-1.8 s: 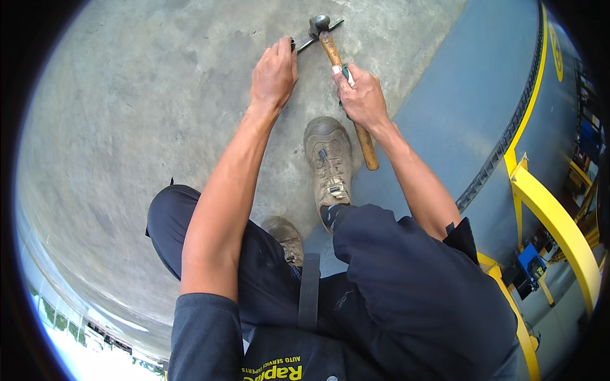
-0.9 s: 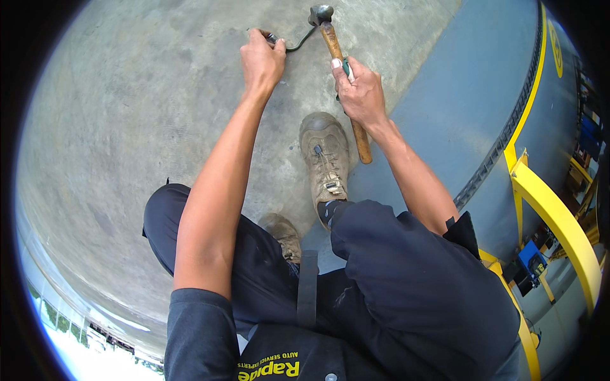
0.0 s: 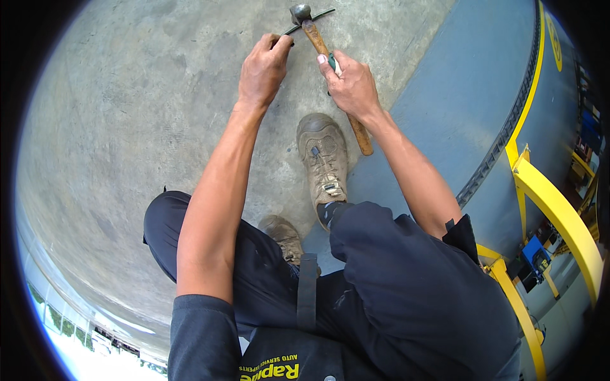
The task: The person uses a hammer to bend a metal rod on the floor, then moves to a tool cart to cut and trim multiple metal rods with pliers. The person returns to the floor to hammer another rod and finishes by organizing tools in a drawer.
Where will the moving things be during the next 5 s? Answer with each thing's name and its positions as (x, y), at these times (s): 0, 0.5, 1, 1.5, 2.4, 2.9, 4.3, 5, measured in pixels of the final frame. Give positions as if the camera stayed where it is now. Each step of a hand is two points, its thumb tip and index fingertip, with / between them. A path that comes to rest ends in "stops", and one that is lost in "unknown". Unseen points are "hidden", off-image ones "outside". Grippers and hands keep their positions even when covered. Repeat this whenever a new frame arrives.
ball-peen hammer with wooden handle: (329, 64) (352, 64) (327, 64) (349, 61) (343, 69) (331, 72) (321, 64) (346, 59)
bent metal tube with end fitting: (292, 30) (292, 30) (287, 32) (290, 31) (296, 38) (296, 40) (283, 40) (306, 46)
green and beige rag: (335, 65) (357, 62) (334, 67) (354, 56) (350, 71) (337, 74) (328, 66) (354, 61)
left hand: (288, 48)/(289, 41) (285, 58)/(291, 48) (280, 38)/(273, 38) (282, 40)/(275, 39) (289, 44)/(281, 42) (291, 44)/(283, 41) (277, 36)/(275, 35) (298, 50)/(295, 43)
right hand: (321, 57)/(334, 75) (340, 52)/(348, 73) (318, 61)/(333, 78) (336, 48)/(346, 70) (335, 66)/(348, 85) (324, 70)/(338, 85) (312, 58)/(329, 73) (338, 52)/(350, 75)

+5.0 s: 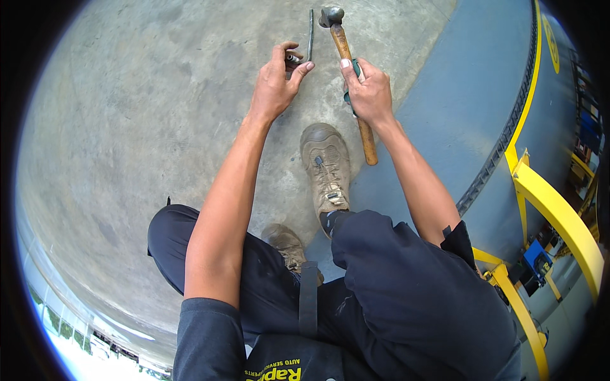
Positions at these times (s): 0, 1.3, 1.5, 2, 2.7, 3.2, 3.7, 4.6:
ball-peen hammer with wooden handle: (349, 69) (408, 256) outside hidden (476, 364) (480, 334) (482, 315) hidden
bent metal tube with end fitting: (310, 55) outside hidden hidden outside (548, 340) (547, 323) (546, 297)
green and beige rag: (356, 70) (417, 242) outside hidden (468, 373) hidden hidden hidden
right hand: (340, 61)/(352, 83) (410, 249)/(417, 231) outside unknown

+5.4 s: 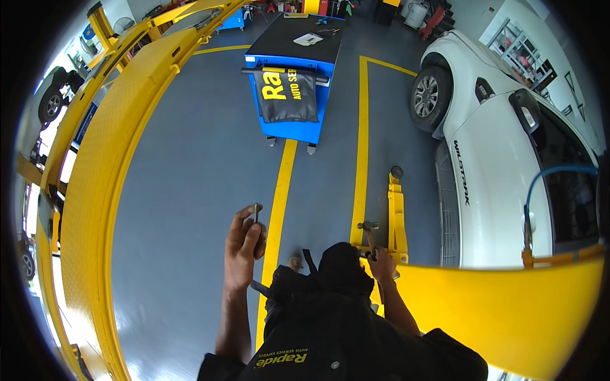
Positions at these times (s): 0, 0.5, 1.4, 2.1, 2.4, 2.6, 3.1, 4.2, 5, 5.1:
ball-peen hammer with wooden handle: (375, 251) (412, 143) (301, 33) (301, 27) stops
bent metal tube with end fitting: (256, 221) (339, 85) (318, 24) (325, 32) (323, 33) (324, 32) (321, 36) (318, 21) (316, 38) (319, 39)
bunch of thin metal wires: (312, 40) (312, 40) (312, 40) (312, 40) (312, 40) (312, 40) (308, 38) (317, 12) (311, 36) (310, 37)
left hand: (256, 226)/(259, 210) (338, 86)/(337, 81) (315, 23)/(316, 26) (317, 30)/(319, 32) (315, 31)/(318, 33) (315, 30)/(319, 32) (315, 33)/(316, 36) (319, 19)/(311, 18) (313, 31)/(312, 35) (315, 33)/(314, 36)
right hand: (369, 256)/(377, 248) (406, 149)/(409, 145) (302, 36)/(295, 30) (309, 49)/(306, 48) (310, 48)/(308, 47) (309, 49)/(307, 47) (308, 44)/(307, 43) (317, 17)/(315, 20) (309, 40)/(308, 41) (309, 41)/(308, 42)

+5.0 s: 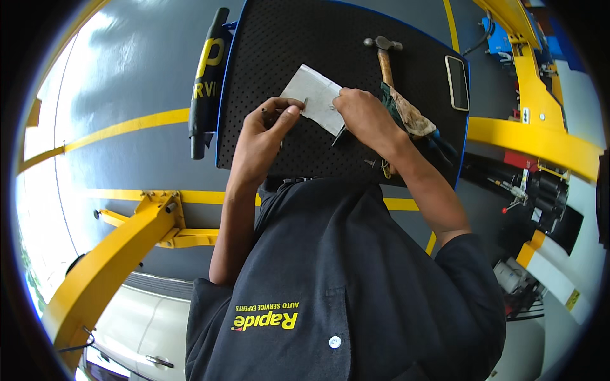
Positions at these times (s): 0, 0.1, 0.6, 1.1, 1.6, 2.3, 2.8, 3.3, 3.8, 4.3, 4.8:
bent metal tube with end fitting: (272, 120) (278, 127) (295, 125) (283, 126) (276, 117) (295, 114) (301, 117) (295, 116) (291, 110) (289, 114) (292, 115)
bunch of thin metal wires: (335, 107) (329, 105) (328, 102) (333, 113) (363, 108) (391, 122) (393, 130) (399, 121) (410, 115) (416, 122) (416, 109)
left hand: (297, 107)/(303, 107) (302, 115)/(307, 114) (318, 117)/(314, 115) (328, 121)/(323, 96) (322, 104)/(322, 95) (322, 118)/(333, 108) (320, 124)/(328, 114) (337, 123)/(341, 110) (333, 100)/(338, 98) (335, 109)/(339, 100) (340, 107)/(343, 100)
right hand: (339, 106)/(340, 104) (337, 106)/(338, 104) (333, 103)/(331, 96) (341, 110)/(332, 104) (345, 116)/(345, 98) (364, 126)/(358, 106) (366, 135)/(363, 117) (371, 128)/(363, 111) (381, 126)/(376, 103) (402, 117)/(379, 103) (379, 114)/(383, 90)

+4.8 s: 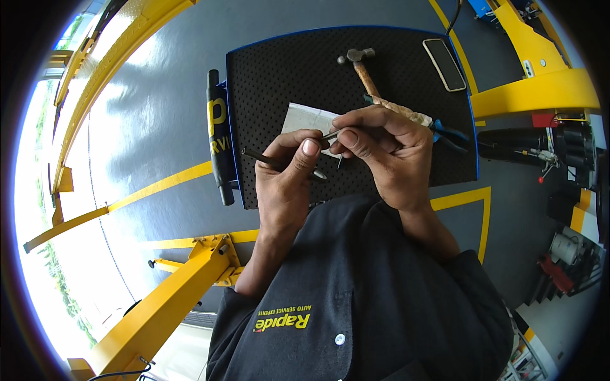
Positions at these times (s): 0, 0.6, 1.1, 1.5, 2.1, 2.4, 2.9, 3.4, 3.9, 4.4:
bent metal tube with end fitting: (273, 163) (278, 175) (272, 169) (274, 169) (280, 179) (281, 171) (277, 167) (267, 165) stops
bunch of thin metal wires: (332, 135) (335, 141) (329, 140) (331, 137) (337, 140) (341, 136) (334, 153) (334, 152) (336, 159) (339, 157)
left hand: (308, 144)/(313, 136) (327, 156)/(323, 136) (316, 147)/(315, 135) (321, 148)/(319, 134) (332, 152)/(328, 128) (338, 154)/(329, 116) (358, 167)/(347, 124) (357, 168)/(344, 123) (358, 171)/(351, 128) (354, 169)/(336, 146)
right hand: (337, 141)/(335, 118) (353, 132)/(342, 130) (341, 143)/(338, 127) (336, 143)/(337, 128) (350, 140)/(347, 135) (356, 142)/(354, 134) (351, 150)/(349, 137) (351, 150)/(347, 139) (348, 160)/(349, 148) (356, 159)/(348, 147)

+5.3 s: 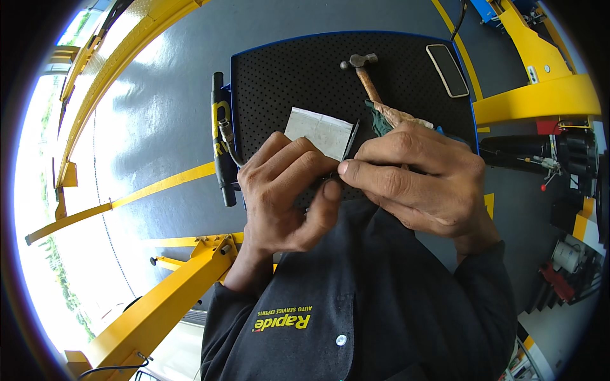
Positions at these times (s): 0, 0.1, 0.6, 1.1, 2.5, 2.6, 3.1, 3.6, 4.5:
bent metal tube with end fitting: (262, 173) (263, 173) (267, 173) (265, 184) (298, 176) (300, 178) (312, 188) (311, 184) (297, 207)
bunch of thin metal wires: (336, 174) (337, 174) (339, 170) (341, 167) (344, 139) (343, 141) (338, 135) (332, 134) (299, 152)
left hand: (334, 191)/(328, 169) (332, 193)/(328, 171) (331, 194)/(333, 175) (332, 179)/(338, 162) (331, 157)/(338, 151) (332, 158)/(342, 154) (321, 149)/(339, 157) (317, 148)/(337, 155) (300, 178)/(310, 165)
right hand: (363, 184)/(349, 172) (364, 185)/(350, 174) (361, 186)/(349, 175) (371, 180)/(357, 170) (351, 149)/(339, 120) (351, 142)/(339, 119) (347, 136)/(333, 105) (354, 122)/(334, 97) (328, 135)/(318, 133)

